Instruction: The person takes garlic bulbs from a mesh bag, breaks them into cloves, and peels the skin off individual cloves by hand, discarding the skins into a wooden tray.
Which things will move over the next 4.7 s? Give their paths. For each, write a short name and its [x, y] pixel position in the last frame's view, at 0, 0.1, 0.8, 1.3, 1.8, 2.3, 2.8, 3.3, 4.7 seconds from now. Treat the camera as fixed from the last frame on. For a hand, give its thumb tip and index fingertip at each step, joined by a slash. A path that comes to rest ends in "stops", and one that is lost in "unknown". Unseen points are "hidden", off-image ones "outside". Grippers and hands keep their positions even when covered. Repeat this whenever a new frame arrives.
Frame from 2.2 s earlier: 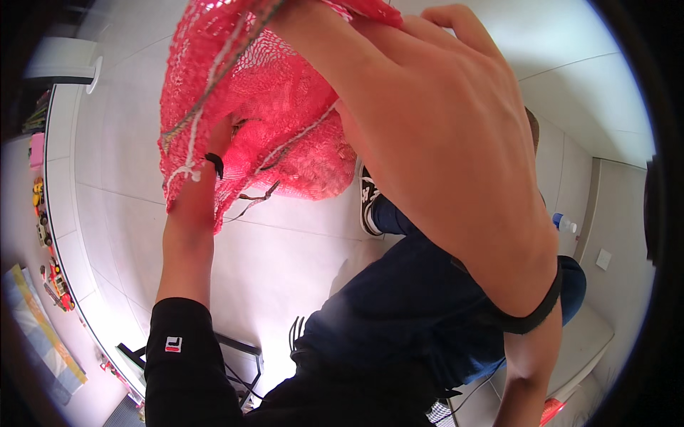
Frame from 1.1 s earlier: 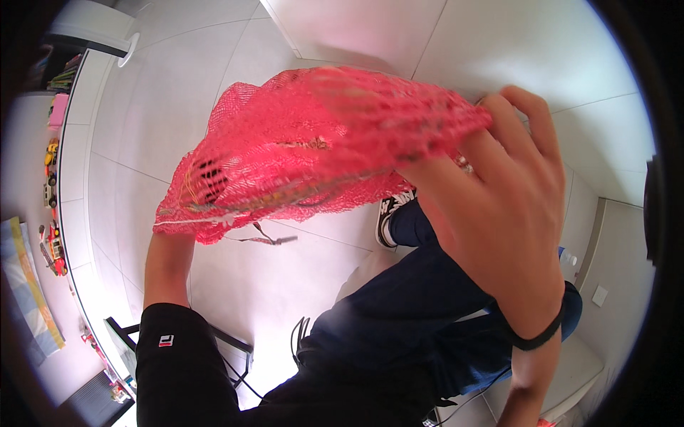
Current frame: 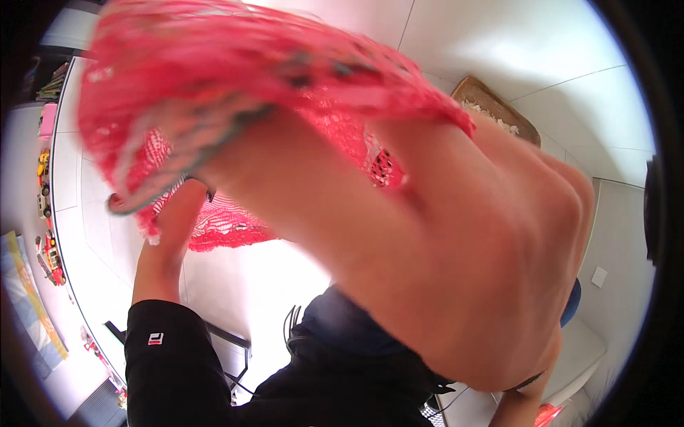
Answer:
red mesh bag of garlic: [273, 85] [289, 120] [317, 161] [297, 174] [311, 163] [337, 147] [296, 103] stops
garlic bulb: hidden hidden hidden hidden [346, 233] [450, 293] [573, 147] [585, 121] [572, 87]
left hand: [225, 161]/[221, 148] [225, 163]/[221, 150] [238, 176]/[234, 163] [239, 196]/[242, 176] [325, 242]/[344, 208] [443, 308]/[462, 269] [588, 130]/[576, 154] [587, 109]/[584, 124] [580, 71]/[573, 83]
right hand: [408, 204]/[377, 121] [398, 206]/[367, 123] [405, 215]/[393, 164] [382, 216]/[363, 176] [407, 227]/[386, 189] [483, 303]/[490, 262] [587, 159]/[587, 156] [589, 120]/[585, 129] [585, 110]/[584, 107]

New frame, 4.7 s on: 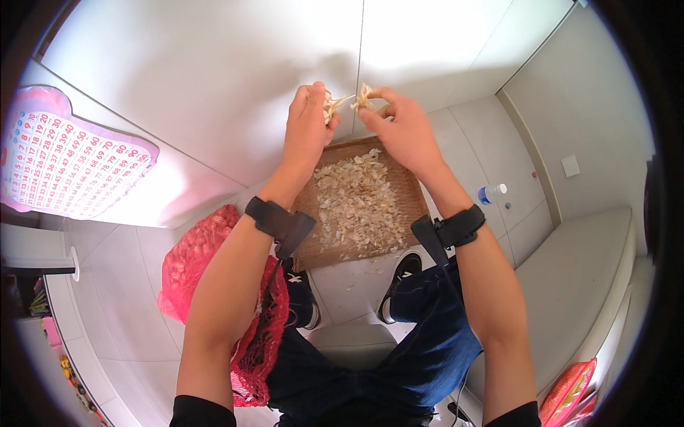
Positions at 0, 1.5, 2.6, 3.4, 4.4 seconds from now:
garlic bulb: [330, 107] [338, 115] [336, 128] hidden hidden
garlic clove with a long thin tip: hidden hidden [356, 109] [357, 121] [397, 105]
left hand: [320, 83]/[331, 98] [321, 88]/[349, 113] [331, 105]/[348, 121] [329, 210]/[323, 209] [346, 145]/[357, 142]
right hand: [361, 111]/[368, 100] [352, 122]/[364, 120] [356, 112]/[362, 106] [360, 111]/[354, 121] [396, 100]/[395, 102]

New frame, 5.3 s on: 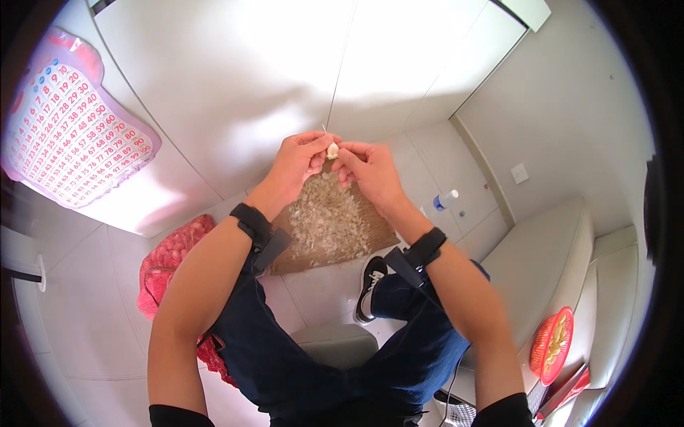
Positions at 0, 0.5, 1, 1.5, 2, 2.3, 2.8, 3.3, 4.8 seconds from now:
garlic clove with a long thin tip: [332, 151] [326, 138] [332, 136] [338, 135] [356, 118] [405, 192] [421, 215] [415, 215] [414, 217]
left hand: [328, 137]/[337, 144] [315, 123]/[317, 131] [338, 137]/[334, 144] [335, 124]/[333, 132] [359, 124]/[356, 118] [407, 197]/[414, 176] [416, 210]/[430, 198] [397, 207]/[422, 197] [423, 236]/[414, 200]
right hand: [342, 149]/[333, 155] [336, 146]/[335, 134] [344, 153]/[349, 154] [341, 144]/[346, 149] [379, 125]/[372, 141] [422, 177]/[411, 195] [439, 198]/[419, 211] [432, 200]/[422, 218] [435, 201]/[423, 222]

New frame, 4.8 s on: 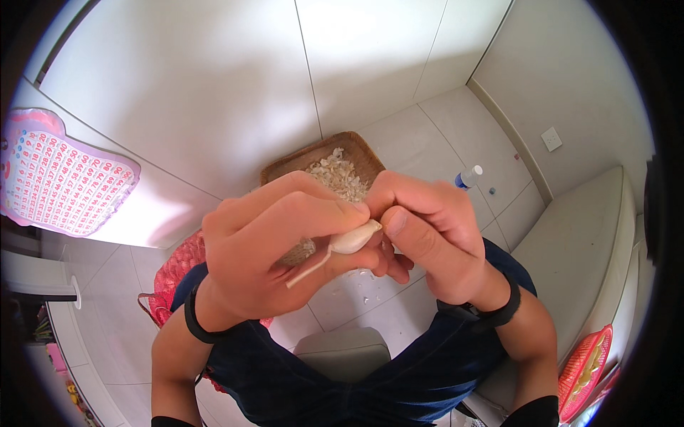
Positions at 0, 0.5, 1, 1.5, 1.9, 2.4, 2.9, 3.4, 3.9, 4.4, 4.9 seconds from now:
garlic clove with a long thin tip: [355, 238] [359, 241] [345, 253] [333, 278] [344, 277] [338, 274] [338, 277] [336, 282] [337, 272] [338, 274] [333, 271]
left hand: [377, 264]/[353, 211] [371, 256]/[357, 214] [362, 265]/[347, 229] [339, 287]/[331, 257] [342, 275]/[344, 255] [357, 303]/[338, 259] [357, 298]/[338, 261] [347, 285]/[339, 263] [312, 270]/[336, 251] [341, 278]/[332, 260] [332, 273]/[334, 253]
right hand: [386, 211]/[376, 243] [382, 217]/[369, 240] [373, 225]/[355, 251] [352, 257]/[335, 278] [367, 256]/[348, 277] [359, 259]/[345, 278] [359, 266]/[346, 279] [368, 250]/[358, 252] [356, 249]/[350, 252] [353, 255]/[347, 255] [355, 256]/[348, 253]

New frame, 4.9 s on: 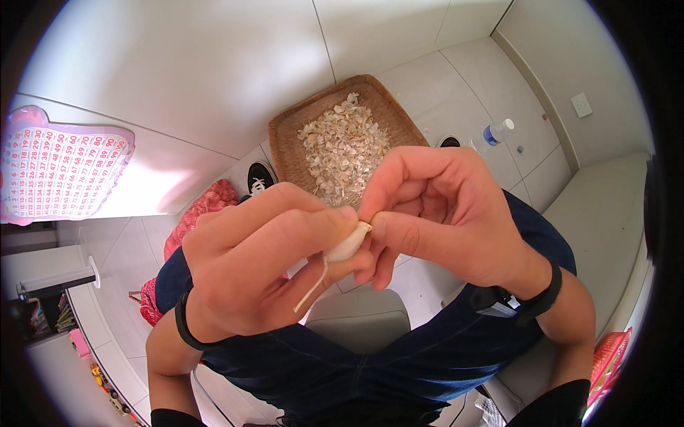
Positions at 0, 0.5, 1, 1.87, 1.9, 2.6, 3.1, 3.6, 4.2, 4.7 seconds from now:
garlic clove with a long thin tip: [347, 243] [353, 246] [347, 251] [355, 250] [356, 250] [354, 253] [352, 253] [334, 221] [349, 239] [349, 211]
left hand: [346, 244]/[349, 219] [354, 254]/[346, 227] [371, 275]/[347, 227] [364, 265]/[349, 231] [364, 265]/[351, 231] [363, 271]/[349, 235] [369, 280]/[351, 231] [362, 248]/[335, 201] [376, 296]/[346, 222] [355, 231]/[350, 209]
right hand: [378, 223]/[368, 217] [379, 224]/[372, 221] [381, 233]/[373, 225] [383, 231]/[377, 225] [383, 230]/[377, 226] [382, 238]/[376, 227] [384, 240]/[379, 227] [455, 174]/[437, 194] [425, 211]/[414, 216] [396, 223]/[395, 207]

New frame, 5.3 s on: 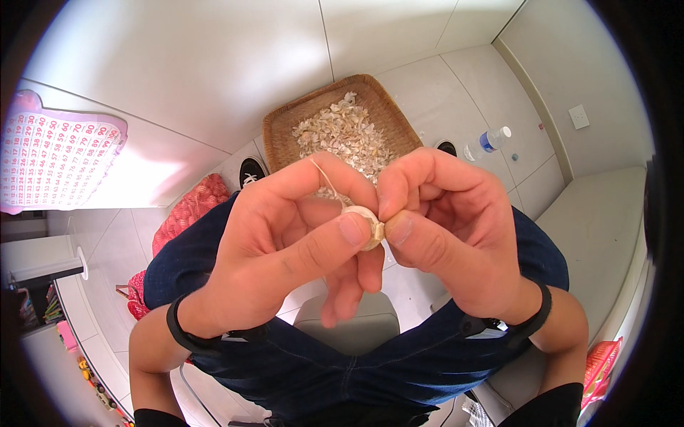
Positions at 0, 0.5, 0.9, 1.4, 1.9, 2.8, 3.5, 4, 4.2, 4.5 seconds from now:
garlic clove with a long thin tip: [364, 226] [364, 227] [361, 226] [359, 222] [359, 225] [350, 215] [356, 229] [362, 246] stops
left hand: [360, 208]/[369, 208] [351, 202]/[361, 223] [349, 199]/[349, 228] [341, 192]/[350, 208] [346, 198]/[346, 214] [342, 199]/[338, 205] [372, 225]/[355, 238] [380, 237]/[365, 254] [379, 238]/[366, 254] [373, 227]/[361, 248]
right hand: [397, 228]/[389, 207] [387, 232]/[384, 206] [380, 238]/[382, 208] [379, 229]/[382, 207] [380, 234]/[384, 211] [376, 225]/[378, 205] [377, 248]/[402, 235] [384, 264]/[415, 259] [384, 265]/[415, 259] [377, 255]/[414, 255]

